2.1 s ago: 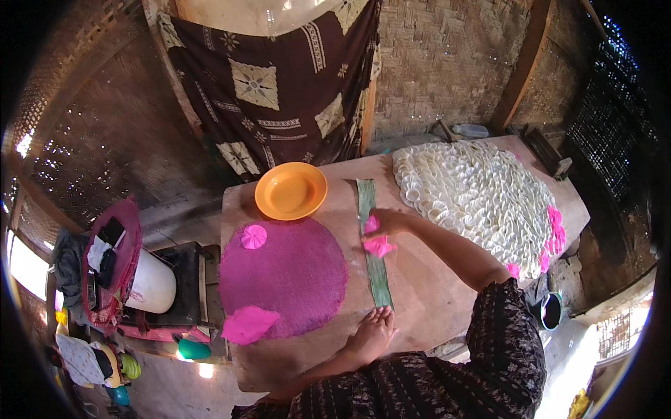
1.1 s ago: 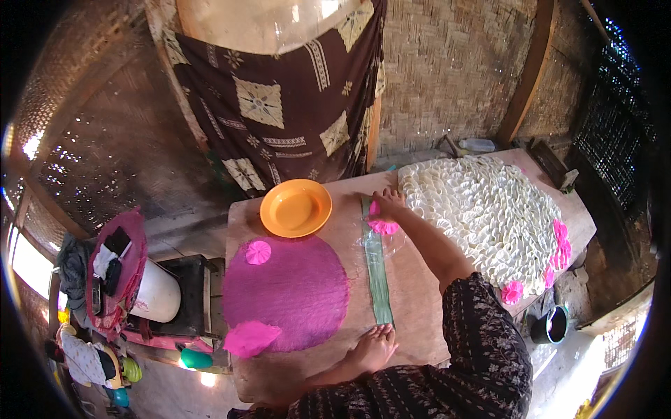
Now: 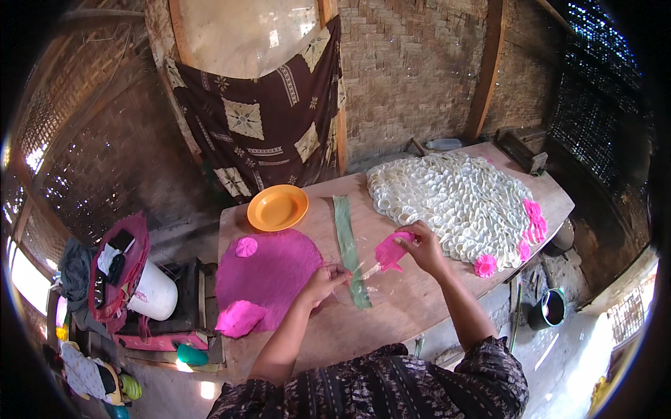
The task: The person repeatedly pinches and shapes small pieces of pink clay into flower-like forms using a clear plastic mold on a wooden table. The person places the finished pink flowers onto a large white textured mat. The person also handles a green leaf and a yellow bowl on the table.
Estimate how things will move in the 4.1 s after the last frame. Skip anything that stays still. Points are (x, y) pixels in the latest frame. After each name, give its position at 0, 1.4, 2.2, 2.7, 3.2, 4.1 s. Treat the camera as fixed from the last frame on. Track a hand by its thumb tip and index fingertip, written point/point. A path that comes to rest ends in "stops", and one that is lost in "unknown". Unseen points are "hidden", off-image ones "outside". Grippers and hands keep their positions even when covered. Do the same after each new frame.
pink clay flower piece: (391, 251) (358, 264) (349, 271) (354, 270) (341, 263) (317, 259)
clear plastic sheet: (362, 281) (345, 311) stops
left hand: (350, 278)/(350, 268) (356, 271)/(354, 261) (319, 252)/(337, 261) (345, 265)/(345, 272) (344, 266)/(341, 258) (308, 260)/(306, 253)
right hand: (397, 242)/(399, 233) (373, 247)/(372, 248) (364, 255)/(356, 254) (355, 269)/(352, 257) (353, 262)/(350, 251) (333, 257)/(330, 245)

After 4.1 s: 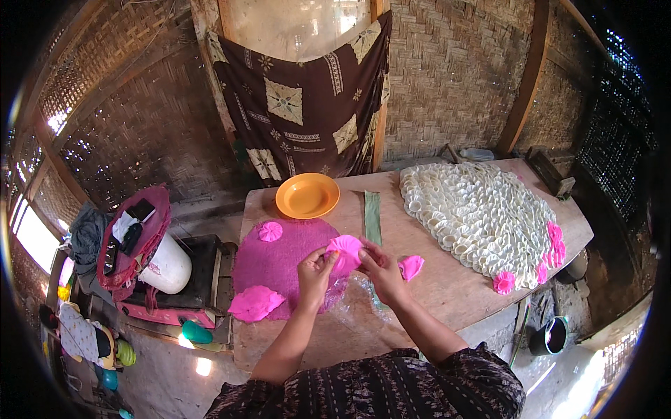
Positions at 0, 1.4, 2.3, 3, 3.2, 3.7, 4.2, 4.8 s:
pink clay flower piece: (344, 253) (307, 248) stops
pink clay flower piece: (411, 267) (372, 289) (335, 310) (352, 291) (359, 293) (381, 276) (379, 255) (376, 225)
clear plastic sheet: (362, 299) hidden (341, 284) (333, 293) (330, 294) (353, 272) (351, 244) (369, 217)
left hand: (336, 253)/(334, 246) (344, 255)/(370, 257) (319, 276)/(351, 278) (338, 263)/(358, 256) (349, 268)/(353, 261) (389, 327)/(388, 312) stops
right hand: (362, 254)/(359, 241) (376, 282)/(374, 270) (356, 274)/(349, 264) (349, 286)/(358, 274) (353, 293)/(362, 280) (375, 293)/(384, 268) (376, 269)/(385, 243) (367, 229)/(379, 219)

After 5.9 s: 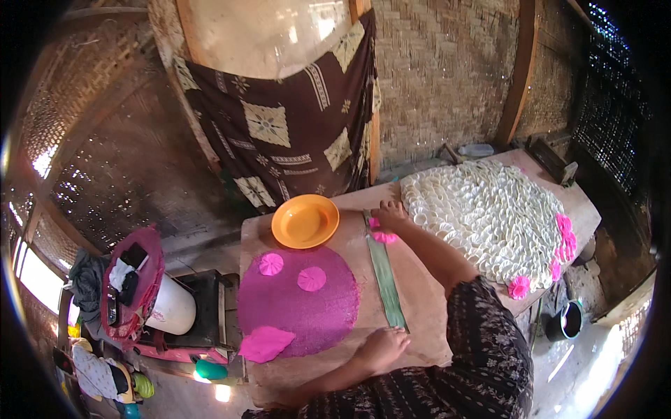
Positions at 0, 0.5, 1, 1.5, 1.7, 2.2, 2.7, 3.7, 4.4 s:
pink clay flower piece: (381, 231) (420, 273) (400, 291) (392, 289) (387, 289) (375, 286) (387, 312) hidden (323, 296)
clear plastic sheet: (374, 230) (384, 315) (373, 324) stops
left hand: (405, 339)/(401, 329) (378, 303)/(377, 298) (391, 285)/(396, 284) (389, 293)/(388, 283) (386, 292)/(384, 283) (350, 278)/(364, 281) (373, 286)/(380, 300) (314, 304)/(316, 299) (317, 315)/(322, 312)
right hand: (367, 234)/(373, 212) (417, 268)/(424, 263) (404, 278)/(405, 279) (403, 272)/(400, 278) (411, 265)/(411, 265) (398, 282)/(394, 277) (393, 304)/(386, 291) (342, 280)/(351, 277) (396, 261)/(396, 259)

